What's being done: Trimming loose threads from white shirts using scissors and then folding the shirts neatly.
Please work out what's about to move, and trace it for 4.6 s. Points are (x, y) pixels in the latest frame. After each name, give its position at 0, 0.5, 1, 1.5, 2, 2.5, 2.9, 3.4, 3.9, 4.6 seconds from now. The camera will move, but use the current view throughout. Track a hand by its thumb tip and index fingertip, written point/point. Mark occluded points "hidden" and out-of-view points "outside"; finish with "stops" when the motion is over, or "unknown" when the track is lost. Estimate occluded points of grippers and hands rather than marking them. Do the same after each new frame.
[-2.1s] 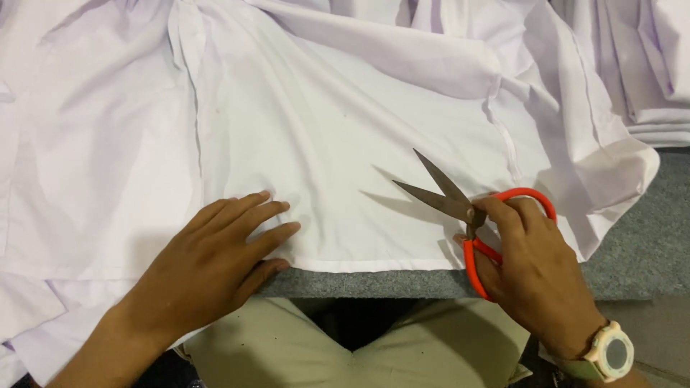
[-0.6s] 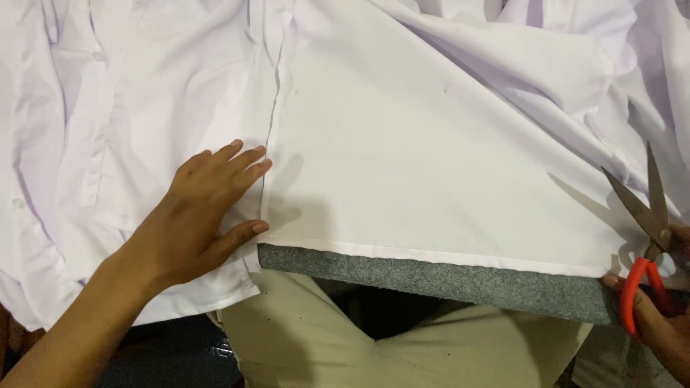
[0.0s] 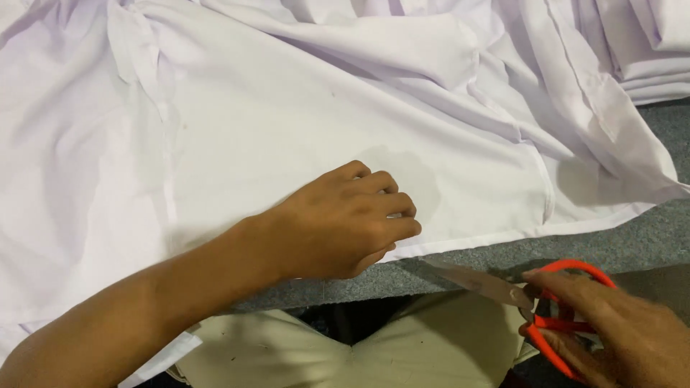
red-handled scissors: (522, 299) (497, 287) (495, 285) (494, 283) (495, 285) (496, 283) (492, 280) (485, 276) (480, 272) (508, 283)
white button-up shirt: (334, 119) (322, 123) (321, 125) (321, 124) (321, 124) (322, 125) (323, 126) (321, 127) (321, 127) (318, 120)
left hand: (384, 246)/(395, 236) (391, 222)/(387, 236) (374, 225)/(391, 233) (372, 223)/(383, 230) (389, 244)/(392, 244) (390, 224)/(392, 237) (385, 224)/(393, 239) (384, 221)/(390, 238) (390, 223)/(389, 237) (374, 236)/(383, 244)
right hand: (540, 333)/(531, 274) (528, 324)/(509, 265) (520, 319)/(506, 265) (521, 316)/(505, 264) (530, 324)/(506, 266) (522, 319)/(502, 264) (518, 317)/(498, 260) (513, 314)/(491, 258) (506, 304)/(483, 255) (530, 315)/(512, 256)

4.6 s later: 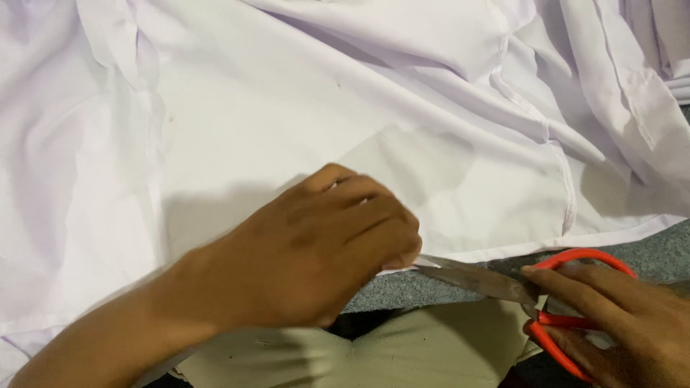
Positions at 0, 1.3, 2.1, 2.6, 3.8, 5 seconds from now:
red-handled scissors: (523, 292) (541, 184) (332, 311) (317, 307) (426, 251) (438, 228)
white button-up shirt: (326, 119) (329, 135) (272, 148) (283, 148) (294, 134) (294, 134)
left hand: (388, 254)/(398, 264) (158, 317)/(168, 290) (138, 301)/(148, 313) (142, 300)/(148, 310) outside/(284, 361) outside/(328, 384)
right hand: (544, 326)/(529, 264) (535, 225)/(526, 223) (367, 336)/(333, 286) (352, 338)/(316, 283) (440, 292)/(430, 235) (443, 266)/(447, 212)

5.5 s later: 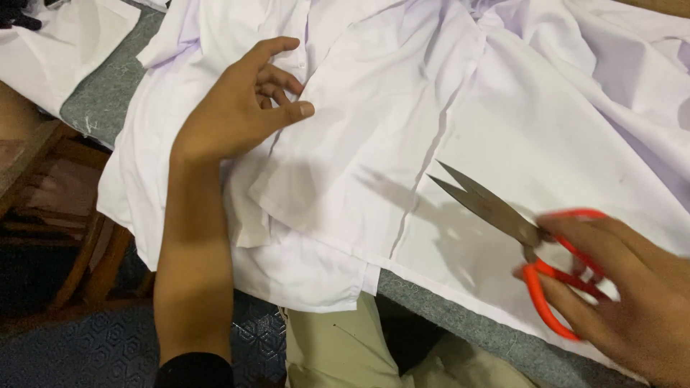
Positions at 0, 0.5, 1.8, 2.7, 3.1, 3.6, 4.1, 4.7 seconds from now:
red-handled scissors: (528, 235) (404, 130) (395, 131) (392, 130) (391, 130) (417, 106) (437, 82) (434, 84)
white button-up shirt: (534, 183) (509, 140) (511, 132) (512, 132) (513, 132) (525, 133) (542, 143) (539, 152)
left hand: (311, 110)/(301, 45) (299, 98)/(297, 56) (316, 101)/(301, 47) (320, 106)/(296, 41) (320, 106)/(295, 39) (319, 102)/(306, 47) (362, 97)/(352, 41) (329, 65)/(330, 67)
right hand: (525, 265)/(542, 225) (416, 151)/(417, 119) (413, 149)/(407, 121) (411, 145)/(402, 120) (412, 143)/(402, 119) (425, 135)/(426, 104) (437, 116)/(447, 77) (444, 120)/(444, 80)

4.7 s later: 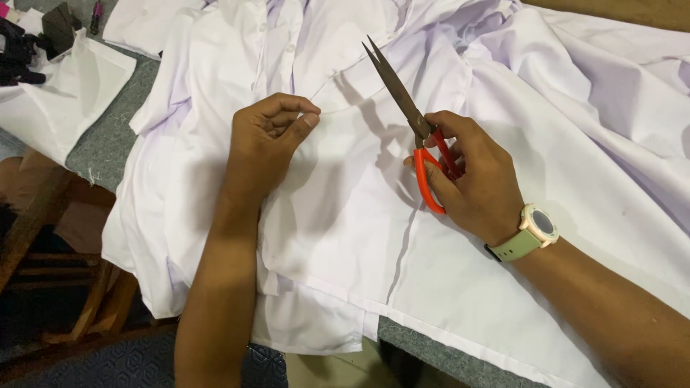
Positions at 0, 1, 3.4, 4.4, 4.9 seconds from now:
red-handled scissors: (420, 127) (424, 123) outside outside outside
white button-up shirt: (539, 178) (543, 181) (578, 271) (450, 188) (515, 219)
left hand: (314, 116)/(315, 117) (327, 149)/(328, 122) outside/(504, 362) (307, 276)/(327, 249) outside
right hand: (434, 161)/(430, 124) (427, 157)/(430, 118) outside outside outside

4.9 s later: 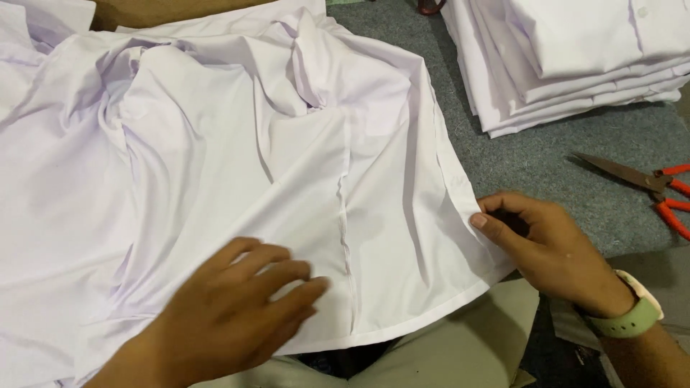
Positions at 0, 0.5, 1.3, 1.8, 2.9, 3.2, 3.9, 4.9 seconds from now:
white button-up shirt: (232, 189) (245, 177) (264, 163) (257, 167) (239, 188) (228, 192) (231, 198) (281, 202)
left hand: (315, 306)/(323, 284) (474, 225)/(459, 220) (459, 211)/(457, 219) (477, 331)/(487, 340) (260, 79)/(255, 47) (249, 90)/(233, 55) (350, 143)/(360, 125) (78, 25)/(73, 40)
right hand: (476, 219)/(470, 224) (481, 221)/(469, 237) (490, 208)/(476, 214) (503, 220)/(498, 236) (507, 230)/(502, 223) (525, 227)/(527, 223) (513, 227)/(512, 220) (571, 153)/(563, 147)

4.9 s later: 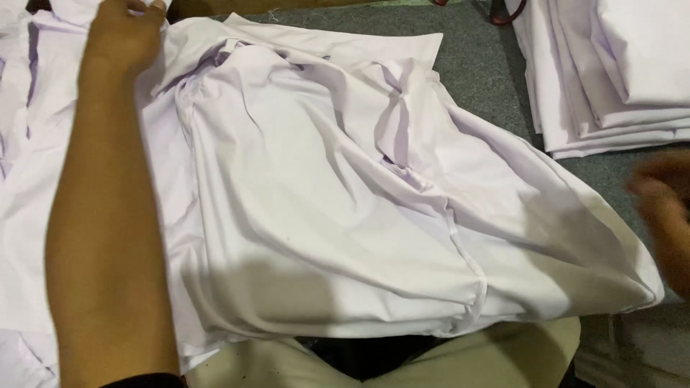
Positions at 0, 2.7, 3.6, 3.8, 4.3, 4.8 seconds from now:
white button-up shirt: (318, 194) (339, 293) (304, 185) (310, 184) (359, 188) (359, 210)
left hand: (161, 2)/(153, 15) (96, 290)/(147, 269) outside outside (167, 45)/outside (259, 100)/(259, 69)
right hand: (647, 183)/(637, 176) (632, 241)/(596, 233) outside outside outside (399, 76)/(391, 32)

